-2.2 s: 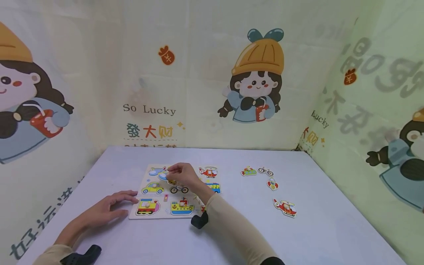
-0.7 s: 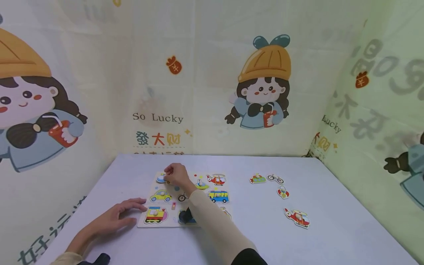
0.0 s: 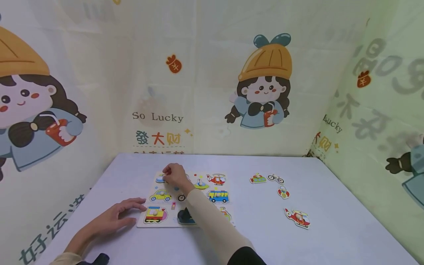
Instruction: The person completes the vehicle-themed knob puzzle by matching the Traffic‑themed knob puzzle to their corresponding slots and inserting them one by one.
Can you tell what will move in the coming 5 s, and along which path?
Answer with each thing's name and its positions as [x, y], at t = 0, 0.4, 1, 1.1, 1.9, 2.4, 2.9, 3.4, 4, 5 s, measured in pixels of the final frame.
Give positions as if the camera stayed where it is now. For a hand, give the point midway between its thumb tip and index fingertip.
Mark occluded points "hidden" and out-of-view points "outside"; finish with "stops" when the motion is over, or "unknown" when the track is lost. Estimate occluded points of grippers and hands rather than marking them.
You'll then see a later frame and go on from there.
right hand: [162, 176] [162, 177] [166, 170] [168, 169] [180, 164] [197, 168] [213, 171] [227, 172] [248, 174] [257, 178]

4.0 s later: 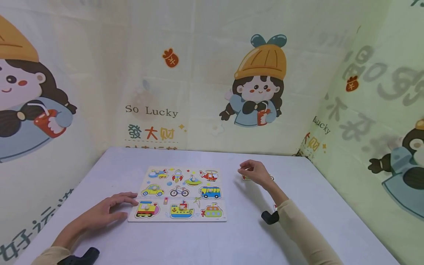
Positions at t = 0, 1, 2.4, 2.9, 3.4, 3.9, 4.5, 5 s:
green submarine puzzle piece: hidden [248, 176] [239, 180] [231, 187] [223, 195] [216, 204] [212, 210] [211, 210]
right hand: [240, 171] [249, 175] [237, 179] [230, 186] [222, 194] [215, 202] [209, 210] [209, 211]

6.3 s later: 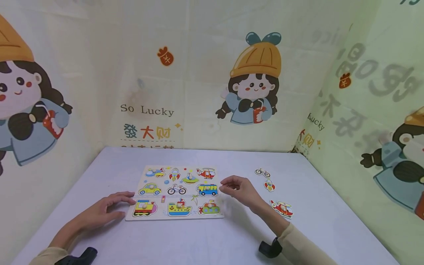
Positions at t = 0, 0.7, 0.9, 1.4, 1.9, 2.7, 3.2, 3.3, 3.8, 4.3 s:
right hand: [220, 189] [237, 182] [243, 181] [253, 182] [261, 182] [269, 184] [270, 184] [269, 185] [269, 184] [269, 181]

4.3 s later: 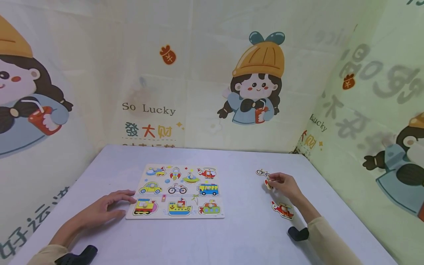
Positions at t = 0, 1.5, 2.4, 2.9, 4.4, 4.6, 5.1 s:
rocket puzzle piece with red fins: [269, 183] [253, 181] [227, 180] [209, 180] [180, 179] [178, 179] [176, 177]
right hand: [270, 182] [251, 179] [225, 177] [208, 178] [177, 178] [175, 176] [171, 172]

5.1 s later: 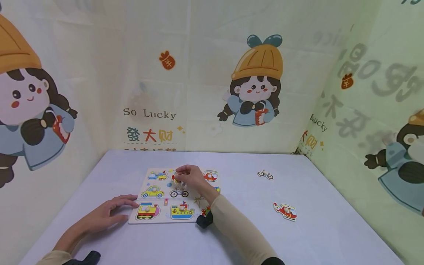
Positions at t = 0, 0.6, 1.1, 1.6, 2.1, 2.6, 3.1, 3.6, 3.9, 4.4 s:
right hand: [173, 175] [172, 175] [173, 177] [174, 176] [175, 173] [176, 174] [187, 172] [198, 170] [203, 169] [214, 168]

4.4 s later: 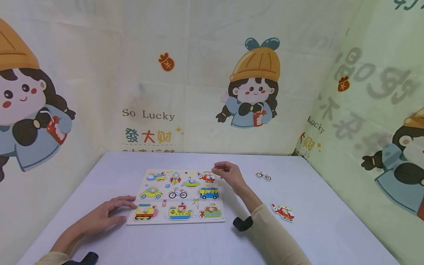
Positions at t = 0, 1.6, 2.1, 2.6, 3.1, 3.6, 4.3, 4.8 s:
right hand: [213, 169] [246, 170] [256, 170] [263, 171] [264, 172] [264, 174] [263, 174] [261, 172]

